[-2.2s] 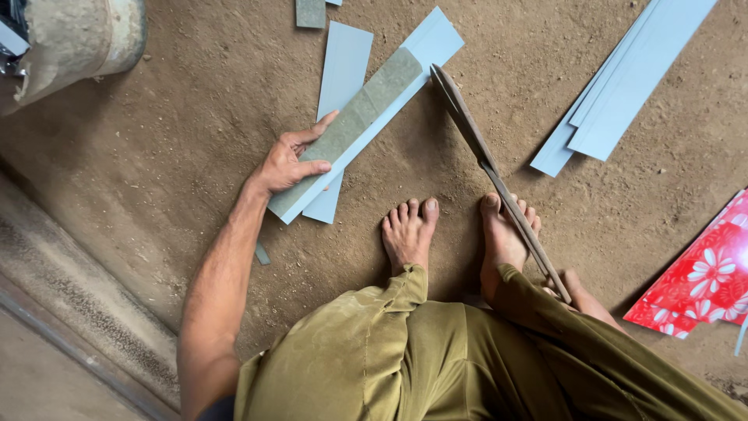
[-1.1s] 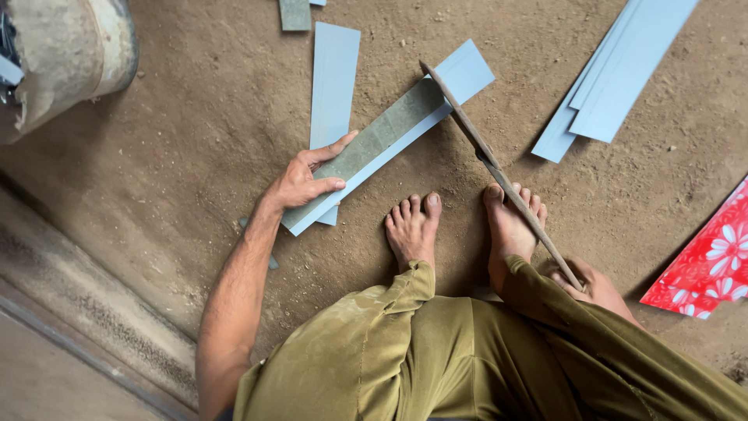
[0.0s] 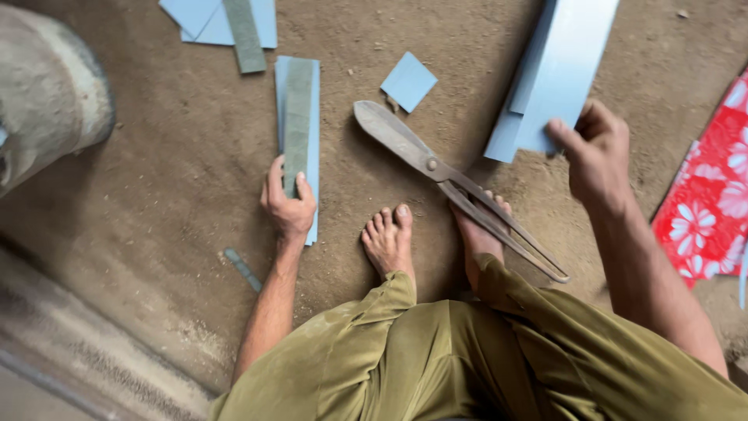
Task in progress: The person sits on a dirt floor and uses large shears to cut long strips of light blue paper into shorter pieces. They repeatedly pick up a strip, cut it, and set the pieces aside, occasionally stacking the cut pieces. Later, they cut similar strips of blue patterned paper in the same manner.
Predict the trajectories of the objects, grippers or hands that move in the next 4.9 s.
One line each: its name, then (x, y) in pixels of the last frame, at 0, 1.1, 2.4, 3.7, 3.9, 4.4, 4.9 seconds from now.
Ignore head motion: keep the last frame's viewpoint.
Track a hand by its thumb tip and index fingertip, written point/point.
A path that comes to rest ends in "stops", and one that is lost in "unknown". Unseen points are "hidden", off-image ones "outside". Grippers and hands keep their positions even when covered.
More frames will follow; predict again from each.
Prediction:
large metal shears: (439, 173) (439, 173) (456, 175) (457, 174) (452, 174) (438, 180) (438, 180)
grey-green template strip: (297, 134) (469, 119) (300, 153) (331, 174) (308, 173) (283, 136) (412, 102)
light blue strip: (313, 146) (267, 115) stops
light blue strip: (569, 64) (480, 120) (313, 149) (345, 173) (317, 177) (296, 134) (262, 119)
light blue strip: hidden hidden hidden hidden (436, 64) (436, 64) (433, 122)
left hand: (299, 171)/(280, 149) (486, 121)/(462, 57) (282, 197)/(283, 142) (312, 220)/(315, 164) (305, 221)/(290, 161) (298, 181)/(263, 159) (424, 126)/(417, 68)
right hand: (541, 124)/(546, 115) (437, 219)/(446, 192) (452, 197)/(471, 207) (535, 276)/(542, 273) (524, 274)/(534, 269) (414, 115)/(411, 128) (426, 207)/(427, 209)

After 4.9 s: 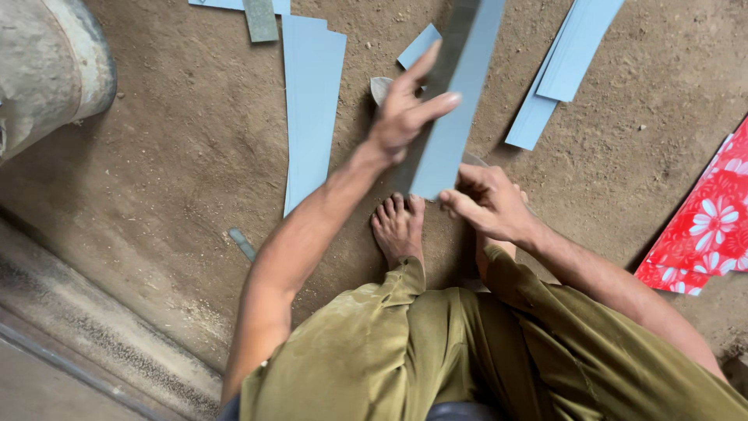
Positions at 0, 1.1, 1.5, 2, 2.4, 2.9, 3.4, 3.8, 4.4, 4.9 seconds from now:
large metal shears: (383, 91) (460, 153) (473, 154) (475, 155) (467, 161) (472, 156) stops
grey-green template strip: (442, 76) (375, 63) (317, 122) (346, 152) (298, 133) (300, 98) (441, 21) (499, 30) (540, 61) (532, 92)
light blue strip: (462, 99) (392, 74) (338, 127) (363, 158) (324, 132) (327, 93) (320, 98) stops
light blue strip: hidden hidden hidden hidden hidden (605, 10) (587, 29) (606, 44) (565, 71) (562, 92)
left hand: (454, 103)/(449, 39) (350, 114)/(354, 48) (296, 169)/(300, 125) (326, 193)/(331, 142) (312, 182)/(290, 129) (323, 148)/(287, 123) (446, 89)/(429, 1) (511, 75)/outside (572, 77)/outside (543, 110)/(524, 42)
right hand: (449, 189)/(448, 191) (537, 249)/(557, 235) (558, 269)/(557, 250) (552, 271)/(556, 255) (538, 255)/(552, 246) (569, 72)/(629, 37) (548, 120)/(548, 112) (583, 125)/(596, 117) (494, 184)/(521, 144) (477, 203)/(489, 184)

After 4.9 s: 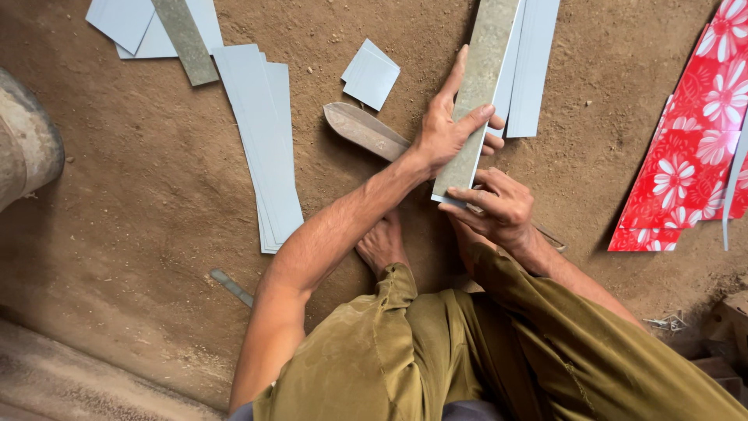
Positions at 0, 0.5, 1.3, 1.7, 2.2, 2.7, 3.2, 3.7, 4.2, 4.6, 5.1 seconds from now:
large metal shears: (380, 137) (380, 137) (443, 168) (436, 160) (441, 161) (421, 181) (421, 181) (421, 181) (421, 181) (421, 181) (445, 169)
grey-green template strip: (478, 91) (478, 86) (291, 147) (314, 180) (316, 184) (329, 154) (329, 139) (317, 124) (435, 96) (442, 115) (276, 130)
light blue strip: (505, 88) (501, 85) (364, 42) (321, 183) (322, 188) (335, 153) (320, 139) stops
light blue strip: hidden hidden hidden hidden (420, 40) (420, 40) (436, 59) (433, 85) (453, 115) (456, 118) (349, 51)
left hand: (491, 106)/(461, 44) (480, 117)/(459, 63) (267, 191)/(268, 144) (288, 223)/(289, 182) (293, 233)/(290, 191) (336, 198)/(315, 182) (341, 183)/(305, 162) (340, 148)/(310, 104) (462, 80)/(415, 19) (452, 84)/(433, 36) (270, 147)/(271, 98)
right hand: (447, 206)/(453, 187) (445, 202)/(459, 185) (439, 184)/(460, 180) (449, 189)/(462, 188) (517, 240)/(528, 237) (445, 143)/(440, 123) (427, 140)/(395, 138) (421, 152)/(421, 146) (430, 208)/(453, 138) (430, 217)/(436, 179) (535, 251)/(541, 239)

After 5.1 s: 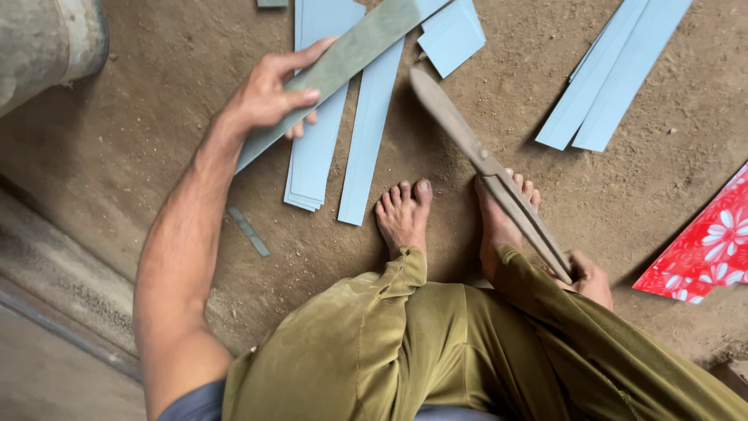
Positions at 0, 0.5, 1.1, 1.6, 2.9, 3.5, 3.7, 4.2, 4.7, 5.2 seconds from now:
large metal shears: (487, 163) (489, 150) (480, 158) (480, 158) (480, 158) (481, 158) (489, 158) (477, 137) (477, 147) (413, 81)
grey-green template strip: (327, 77) (365, 133) (344, 130) (372, 115) (526, 94) (357, 69) (331, 102) (351, 128) (328, 135) (358, 134)
light blue strip: (430, 7) (373, 139) (378, 123) (360, 159) (360, 159) (360, 159) (360, 159) (360, 159) (360, 159) hidden
light blue strip: (631, 72) (631, 72) (631, 72) (606, 84) (543, 97) (370, 76) (432, 24) (452, 40) (349, 124) (373, 142)
light blue strip: hidden hidden hidden hidden hidden hidden hidden hidden (467, 31) (447, 25)
left hand: (317, 94)/(332, 40) (348, 154)/(358, 110) (363, 159)/(328, 114) (373, 153)/(345, 123) (562, 69)/(550, 8) (346, 87)/(363, 30) (320, 118)/(335, 67) (338, 150)/(350, 103) (332, 165)/(320, 106) (367, 170)/(336, 136)
right hand: (552, 269)/(562, 258) (549, 270)/(556, 248) (581, 201)/(598, 192) (598, 99)/(600, 93) (461, 189)/(484, 156) (534, 253)/(555, 240) (544, 264)/(542, 252) (532, 239)/(541, 228) (521, 238)/(548, 236) (456, 47)/(409, 37)

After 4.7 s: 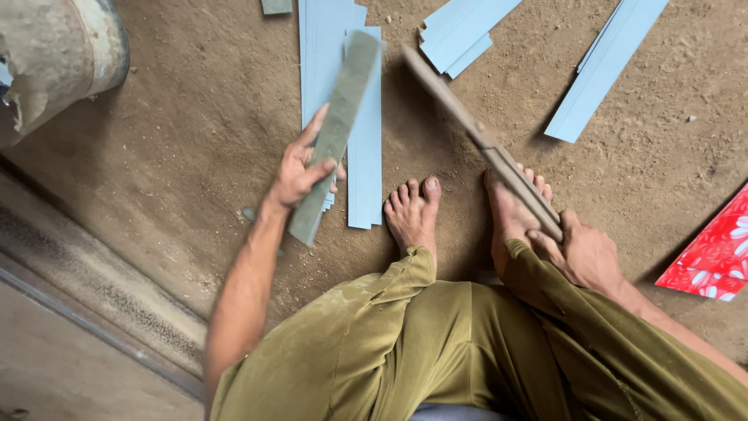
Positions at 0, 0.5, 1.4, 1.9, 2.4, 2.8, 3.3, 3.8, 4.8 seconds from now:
large metal shears: (485, 143) (405, 77) (405, 77) (405, 77) (476, 137) (482, 147) (492, 143) (490, 144) (523, 120)
grey-green template strip: (334, 136) (364, 134) (458, 82) (501, 92) (396, 106) (322, 116) (364, 140) (370, 139) (365, 130)
light blue strip: (351, 123) (375, 140) (355, 168) (355, 168) (355, 168) (355, 168) (355, 168) (355, 168) hidden
light blue strip: (470, 26) (449, 22) (479, 102) (515, 97) (415, 107) (342, 114) (373, 141) (379, 139) (367, 95)
light blue strip: hidden hidden hidden hidden hidden (600, 105) (600, 105) (600, 105) (588, 70)
left hand: (339, 165)/(326, 107) (375, 169)/(343, 136) (503, 60)/outside (543, 53)/(536, 44) unknown
right hand: (535, 234)/(563, 232) (459, 42)/(411, 35) (477, 120)/(481, 116) (466, 187)/(481, 155) (526, 211)/(556, 182) (583, 262)/(602, 248) (579, 273)/(588, 245) (567, 266)/(571, 248) (570, 117)/(605, 98)

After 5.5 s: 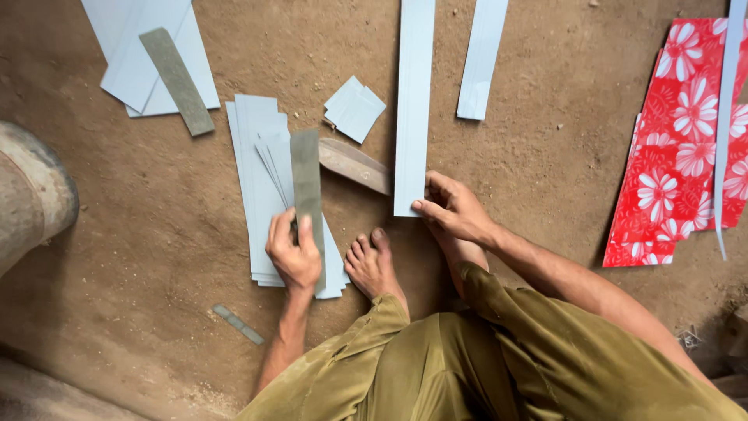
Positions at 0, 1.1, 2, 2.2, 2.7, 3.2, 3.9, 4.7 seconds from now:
large metal shears: (374, 175) (374, 175) (426, 199) (423, 192) (421, 190) (433, 183) (411, 194) (411, 194)
grey-green template strip: (307, 205) (442, 143) (278, 209) (288, 207) (311, 205) (317, 209) (301, 205) (417, 140)
light blue strip: (414, 105) (456, 164) (337, 127) (335, 126) (365, 128) (329, 210) (315, 190) (295, 190)
light blue strip: hidden hidden hidden hidden hidden hidden (356, 116) (432, 147)
left hand: (306, 213)/(295, 199) (448, 116)/(428, 78) (267, 234)/(266, 194) (277, 236)/(274, 197) (295, 236)/(295, 197) (304, 242)/(301, 202) (328, 237)/(283, 218) (439, 131)/(407, 75)
right hand: (414, 203)/(410, 187) (423, 228)/(432, 205) (435, 210)/(456, 209) (437, 209)/(459, 210) (436, 210)/(459, 206) (522, 266)/(527, 259) (385, 146)/(357, 126) (410, 244)/(423, 192)

